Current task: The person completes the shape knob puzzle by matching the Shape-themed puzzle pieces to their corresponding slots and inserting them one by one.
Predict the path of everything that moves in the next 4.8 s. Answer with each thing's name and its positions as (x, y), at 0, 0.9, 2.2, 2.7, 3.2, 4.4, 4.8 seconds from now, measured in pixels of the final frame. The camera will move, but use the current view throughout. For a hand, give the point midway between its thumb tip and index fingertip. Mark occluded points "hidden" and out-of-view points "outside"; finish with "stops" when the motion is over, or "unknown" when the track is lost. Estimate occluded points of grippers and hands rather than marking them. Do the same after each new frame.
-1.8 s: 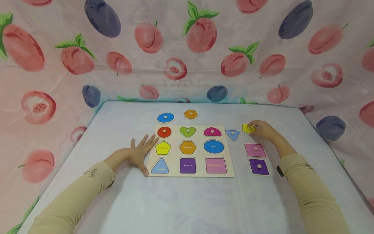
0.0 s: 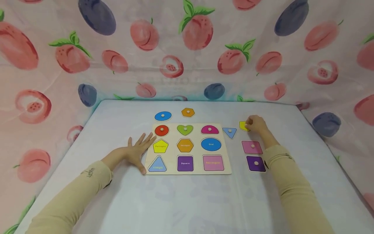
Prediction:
yellow pentagon puzzle piece: (245, 125) (240, 124) (224, 124) (214, 127) (201, 128) (174, 141) (167, 143)
right hand: (247, 125) (241, 123) (224, 123) (215, 126) (202, 129) (173, 141) (167, 142)

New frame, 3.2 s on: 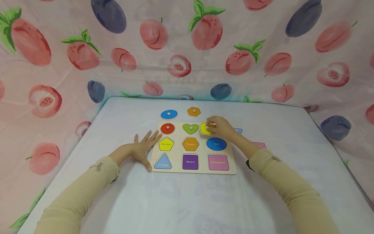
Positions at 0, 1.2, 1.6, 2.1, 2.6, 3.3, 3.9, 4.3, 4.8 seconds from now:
yellow pentagon puzzle piece: (207, 128) (179, 140) (172, 141) (167, 143) stops
right hand: (208, 129) (179, 140) (173, 141) (166, 142) (165, 143) (166, 144) (167, 140) (173, 133) (182, 122)

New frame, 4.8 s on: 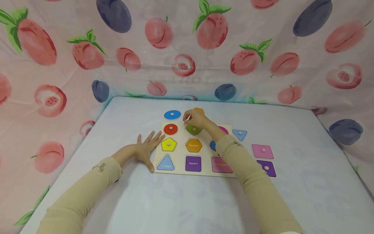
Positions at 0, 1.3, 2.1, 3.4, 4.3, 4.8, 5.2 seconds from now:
orange hexagon puzzle piece: (198, 112) (198, 112) (198, 112) (198, 117) (199, 124) (196, 131) (196, 134)
right hand: (185, 122) (199, 111) (199, 112) (200, 117) (200, 123) (197, 131) (196, 134)

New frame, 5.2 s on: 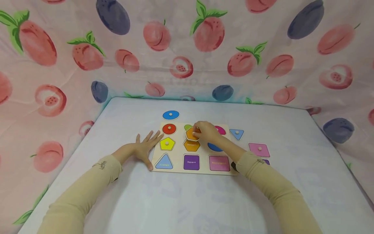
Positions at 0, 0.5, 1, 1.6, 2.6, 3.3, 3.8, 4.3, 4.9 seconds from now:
orange hexagon puzzle piece: (193, 134) (193, 139) (191, 144) stops
right hand: (194, 134) (194, 139) (192, 144) (191, 144) (192, 143) (187, 136) (181, 128) (177, 119) (171, 114)

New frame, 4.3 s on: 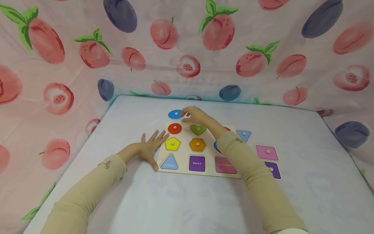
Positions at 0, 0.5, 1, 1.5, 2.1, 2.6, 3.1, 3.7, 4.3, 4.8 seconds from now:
blue oval puzzle piece: (176, 114) (176, 114) (177, 114) (177, 115) (177, 116) (178, 113) (181, 113) (183, 114) (190, 117) (197, 123)
right hand: (182, 120) (177, 114) (177, 113) unknown

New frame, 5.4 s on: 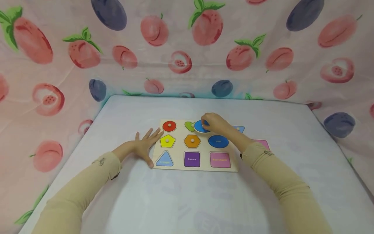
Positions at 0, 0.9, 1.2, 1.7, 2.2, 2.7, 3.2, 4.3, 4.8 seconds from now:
blue oval puzzle piece: (203, 126) (217, 133) (219, 135) (220, 138) stops
right hand: (204, 126) (217, 132) (219, 134) (220, 137) (220, 138) (220, 139) (219, 140) (226, 135) (235, 129)

